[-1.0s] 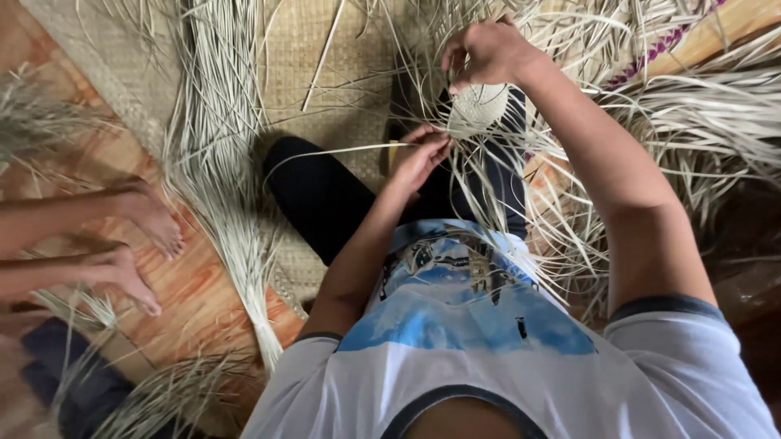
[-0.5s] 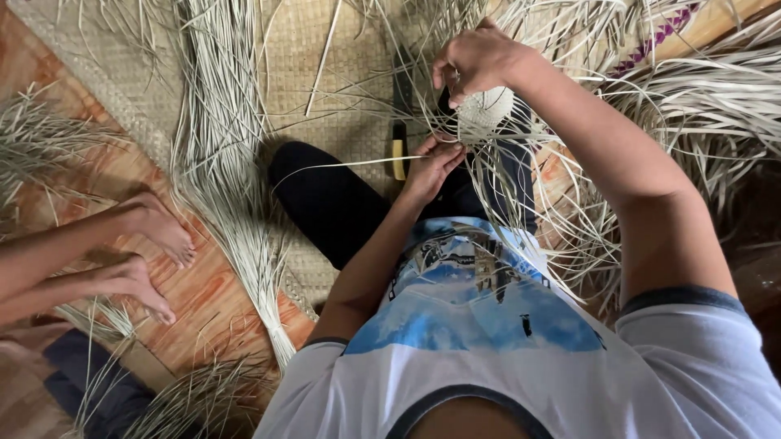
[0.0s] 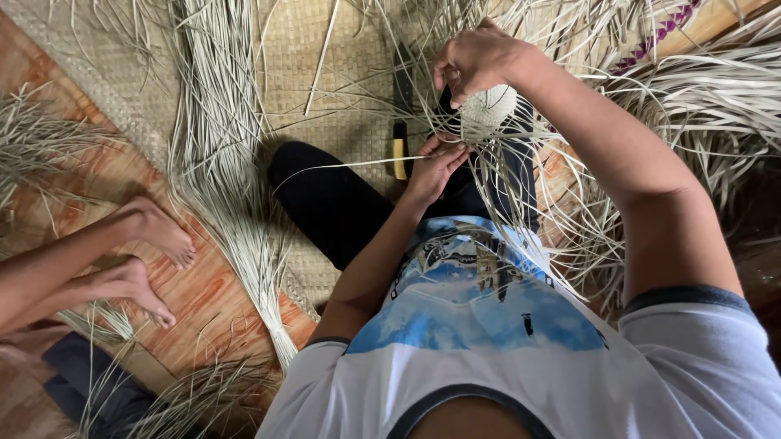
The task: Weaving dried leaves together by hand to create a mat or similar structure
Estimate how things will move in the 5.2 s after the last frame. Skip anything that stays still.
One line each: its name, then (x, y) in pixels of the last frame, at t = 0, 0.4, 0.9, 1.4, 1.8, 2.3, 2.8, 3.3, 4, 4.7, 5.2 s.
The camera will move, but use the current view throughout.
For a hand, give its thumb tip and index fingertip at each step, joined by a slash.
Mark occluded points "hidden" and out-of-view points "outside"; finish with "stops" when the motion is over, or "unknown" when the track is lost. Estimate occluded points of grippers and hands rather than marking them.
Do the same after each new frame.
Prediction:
small round leaf weaving with loose strands: (487, 110) (487, 111) (492, 111) (495, 110) (500, 113) (491, 115) (492, 68) (492, 64) (486, 63) (470, 48) (459, 29)
single dried leaf strip: (349, 163) (349, 164) (354, 167) (356, 168) (360, 166) (364, 122) outside outside (394, 67) hidden hidden
left hand: (457, 149)/(456, 140) (457, 149)/(456, 141) (460, 149)/(458, 138) (463, 149)/(464, 140) (460, 143)/(461, 132) (462, 111)/(459, 105) (477, 42)/(484, 33) (469, 38)/(472, 31) (486, 95)/(482, 83) (426, 68)/(420, 46) (421, 38)/outside
right hand: (453, 110)/(442, 89) (454, 111)/(444, 91) (454, 106)/(448, 90) (464, 96)/(459, 84) (482, 91)/(477, 83) (506, 97)/(482, 78) (511, 72)/(508, 66) (511, 57)/(507, 56) (479, 41)/(480, 40) (514, 13)/(509, 10) (487, 28)/outside

